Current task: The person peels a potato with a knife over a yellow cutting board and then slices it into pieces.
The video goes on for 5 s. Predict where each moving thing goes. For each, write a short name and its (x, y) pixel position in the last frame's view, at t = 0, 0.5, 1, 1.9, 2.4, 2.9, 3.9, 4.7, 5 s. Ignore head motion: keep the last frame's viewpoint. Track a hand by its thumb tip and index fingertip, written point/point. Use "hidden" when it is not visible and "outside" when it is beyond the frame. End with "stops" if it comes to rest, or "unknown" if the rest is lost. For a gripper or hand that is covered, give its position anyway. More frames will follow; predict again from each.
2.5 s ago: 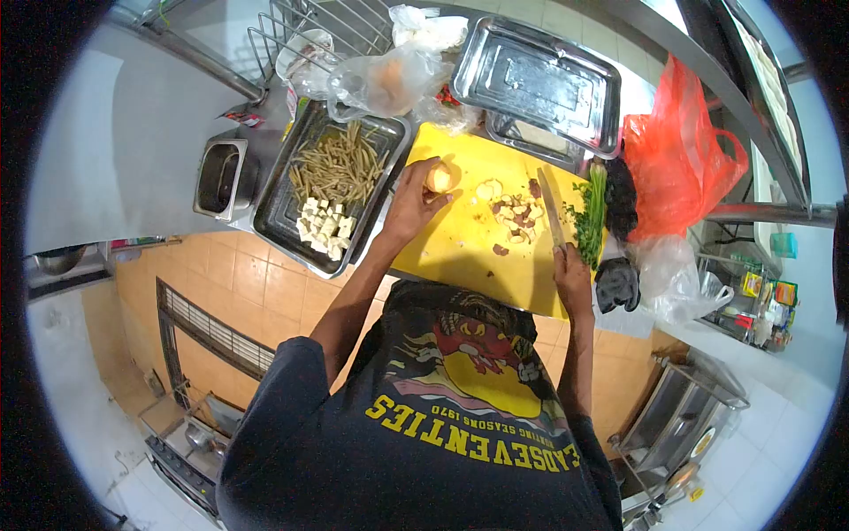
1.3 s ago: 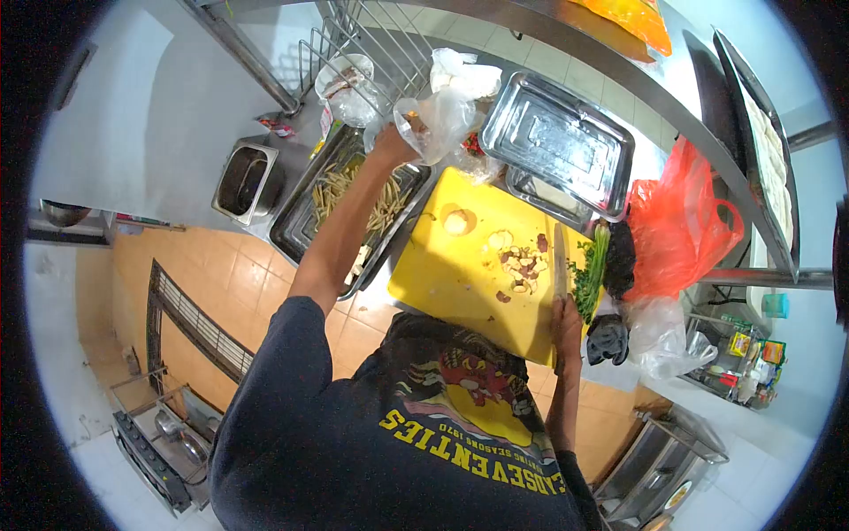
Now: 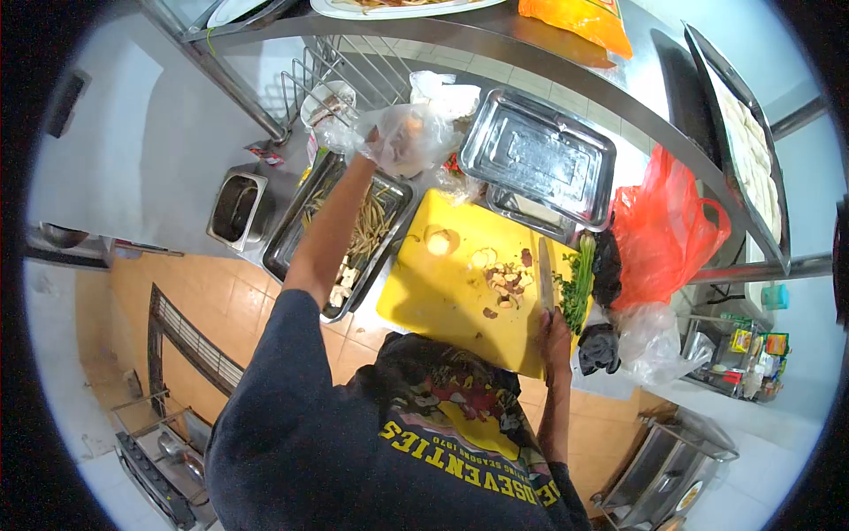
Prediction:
kitchen knife: (547, 292) (546, 292) (543, 296) (501, 279) (463, 294) (466, 292) (468, 286) (480, 277) (479, 280)
large brown-skinned potato: hidden (341, 201) (408, 246) (475, 282) (477, 282) (475, 281) (473, 282) (475, 294) (474, 296)
clear plastic potato bag: (406, 141) (385, 147) stops
left hand: (413, 136)/(415, 119) (341, 186)/(345, 190) (397, 235)/(411, 228) (465, 282)/(474, 261) (462, 280)/(473, 270) (462, 280)/(471, 269) (458, 275)/(466, 264) (473, 287)/(476, 275) (465, 279)/(473, 271)
right hand: (546, 309)/(549, 311) (543, 309)/(545, 310) (543, 315)/(543, 314) (507, 306)/(514, 288) (476, 315)/(490, 285) (471, 314)/(488, 280) (474, 311)/(486, 284) (483, 305)/(495, 281) (487, 308)/(495, 284)

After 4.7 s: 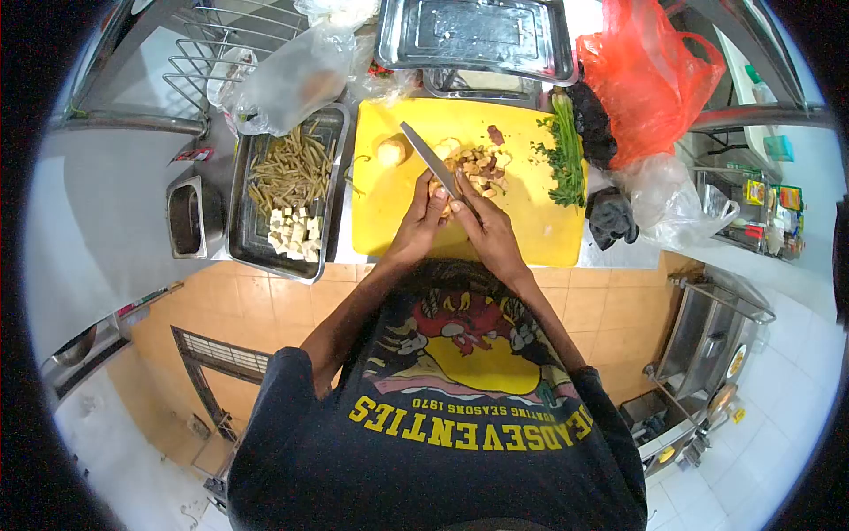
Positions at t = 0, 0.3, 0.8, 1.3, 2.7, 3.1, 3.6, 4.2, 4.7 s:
kitchen knife: (442, 173) (443, 177) (460, 172) (443, 183) (430, 195) (450, 163) (432, 190) (432, 193) (437, 185)
left hand: (439, 187)/(441, 172) (427, 181)/(436, 169) (415, 176)/(433, 165) (439, 185)/(439, 171) (417, 179)/(432, 170) (414, 172)/(438, 177) (437, 197)/(432, 164) (440, 201)/(431, 172) (431, 183)/(436, 168)
right hand: (456, 204)/(463, 171) (462, 205)/(464, 175) (476, 193)/(478, 170) (459, 208)/(467, 167) (447, 217)/(454, 174) (466, 186)/(463, 172) (449, 219)/(453, 178) (455, 214)/(458, 174) (457, 212)/(461, 177)

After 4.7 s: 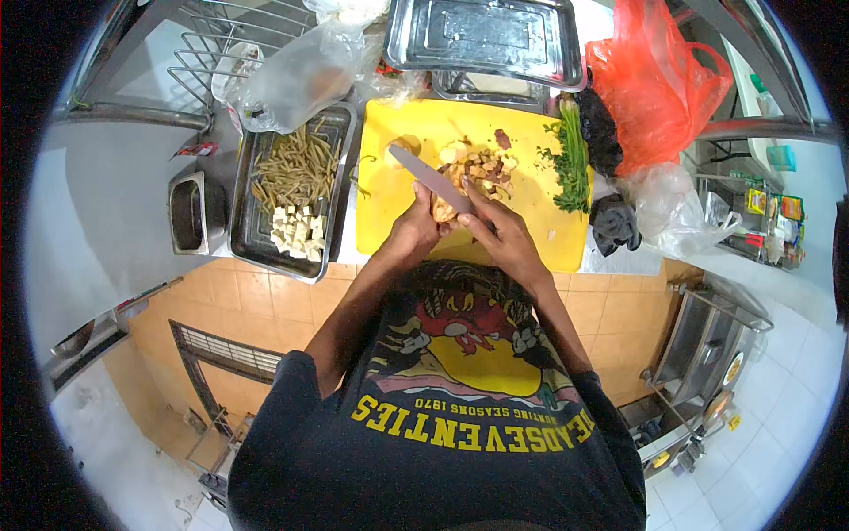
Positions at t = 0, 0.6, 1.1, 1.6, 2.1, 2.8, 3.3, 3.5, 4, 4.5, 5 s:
kitchen knife: (444, 189) (444, 193) (472, 180) (447, 199) (448, 194) (440, 181) (441, 180) (469, 177) (500, 175) (465, 192) (458, 216)
left hand: (438, 186)/(442, 171) (445, 200)/(447, 178) (432, 185)/(447, 172) (449, 209)/(440, 178) (443, 206)/(440, 181) (453, 191)/(453, 173) (446, 189)/(444, 179) (449, 192)/(453, 180) (428, 176)/(448, 174) (422, 188)/(439, 178) (470, 224)/(454, 173)
right hand: (464, 217)/(469, 181) (460, 223)/(464, 183) (486, 206)/(495, 176) (461, 226)/(471, 178) (465, 218)/(473, 175) (457, 213)/(470, 172) (456, 210)/(464, 179) (482, 199)/(474, 190) (510, 191)/(510, 184) (486, 218)/(486, 192) (481, 237)/(479, 196)

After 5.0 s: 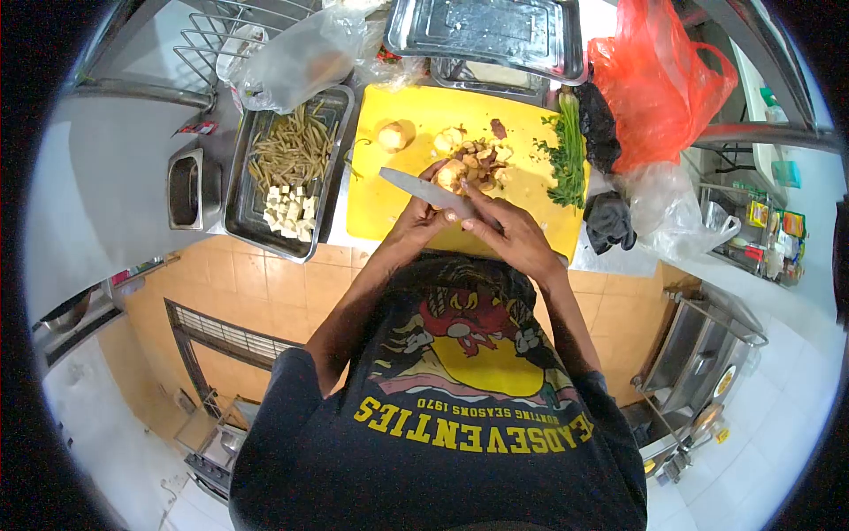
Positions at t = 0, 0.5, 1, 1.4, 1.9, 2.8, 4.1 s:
kitchen knife: (446, 200) (454, 209) (437, 189) (466, 174) (465, 181) (485, 190) (440, 191)
large brown-skinned potato: (448, 181) (455, 189) (435, 189) (407, 186) (417, 190) (415, 185) (431, 190)
left hand: (457, 209)/(444, 158) (462, 215)/(449, 170) (445, 197)/(436, 163) (387, 174)/(413, 164) (425, 194)/(420, 168) (430, 196)/(410, 163) (442, 201)/(425, 167)
right hand: (467, 223)/(468, 182) (477, 228)/(474, 187) (456, 214)/(459, 179) (477, 189)/(476, 181) (482, 199)/(476, 203) (501, 200)/(501, 216) (456, 212)/(457, 178)

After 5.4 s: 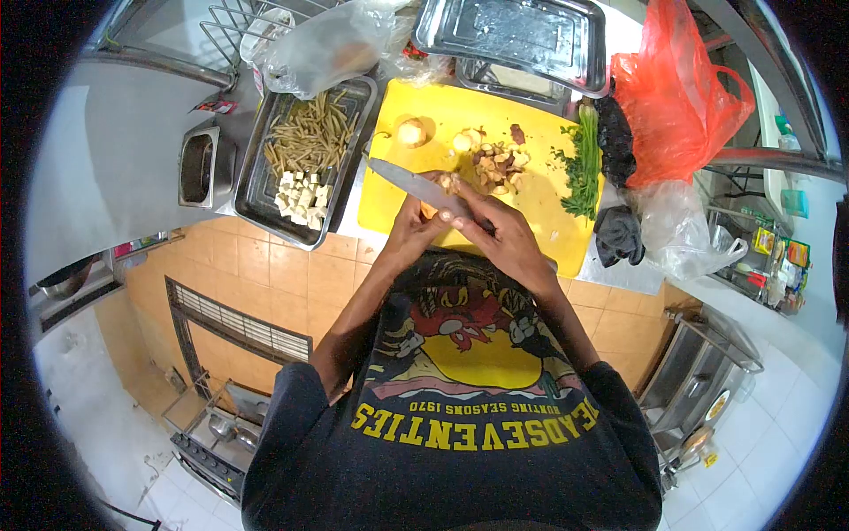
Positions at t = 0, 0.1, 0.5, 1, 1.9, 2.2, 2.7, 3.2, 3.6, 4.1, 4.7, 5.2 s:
kitchen knife: (435, 196) (436, 196) (434, 187) (432, 176) (449, 192) (449, 189) (446, 182) (487, 166) (458, 196) (454, 207) (447, 198) (446, 189)
large brown-skinned potato: (436, 196) (437, 197) (438, 197) (438, 198) (446, 177) (450, 184) (452, 179) (449, 186) (448, 189) stops
left hand: (454, 209)/(440, 171) (454, 209)/(441, 172) (453, 201)/(441, 172) (450, 189)/(446, 171) (444, 193)/(439, 159) (453, 198)/(444, 158) (456, 191)/(443, 153) (446, 187)/(444, 155) (466, 207)/(448, 155) (467, 218)/(457, 166) (467, 208)/(458, 166) (465, 201)/(458, 164)
right hand: (457, 223)/(460, 178) (458, 221)/(461, 176) (459, 218)/(460, 174) (456, 211)/(456, 172) (469, 214)/(466, 174) (468, 218)/(468, 165) (468, 212)/(469, 165) (503, 186)/(502, 164) (481, 217)/(481, 169) (478, 230)/(473, 179) (478, 224)/(473, 178) (477, 216)/(475, 173)

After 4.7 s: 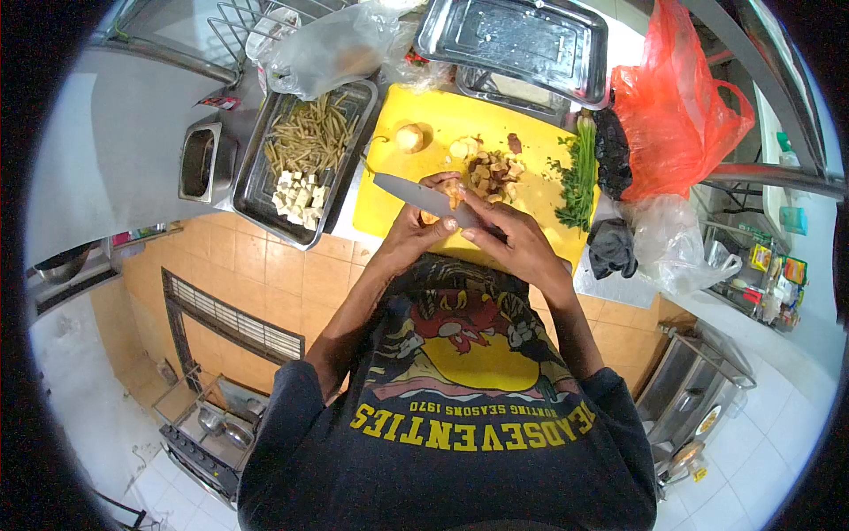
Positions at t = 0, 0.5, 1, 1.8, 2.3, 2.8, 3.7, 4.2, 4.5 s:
kitchen knife: (439, 204) (439, 196) (435, 186) (458, 192) (443, 203) (444, 197) (437, 206) (436, 198) (438, 196)
left hand: (459, 215)/(453, 173) (457, 208)/(452, 171) (453, 200)/(448, 170) (445, 202)/(444, 161) (457, 217)/(444, 163) (459, 213)/(447, 165) (455, 219)/(445, 176) (454, 212)/(448, 179) (454, 209)/(446, 178)
right hand: (469, 231)/(466, 185) (469, 224)/(468, 181) (463, 220)/(464, 179) (477, 219)/(482, 171) (464, 231)/(464, 180) stops

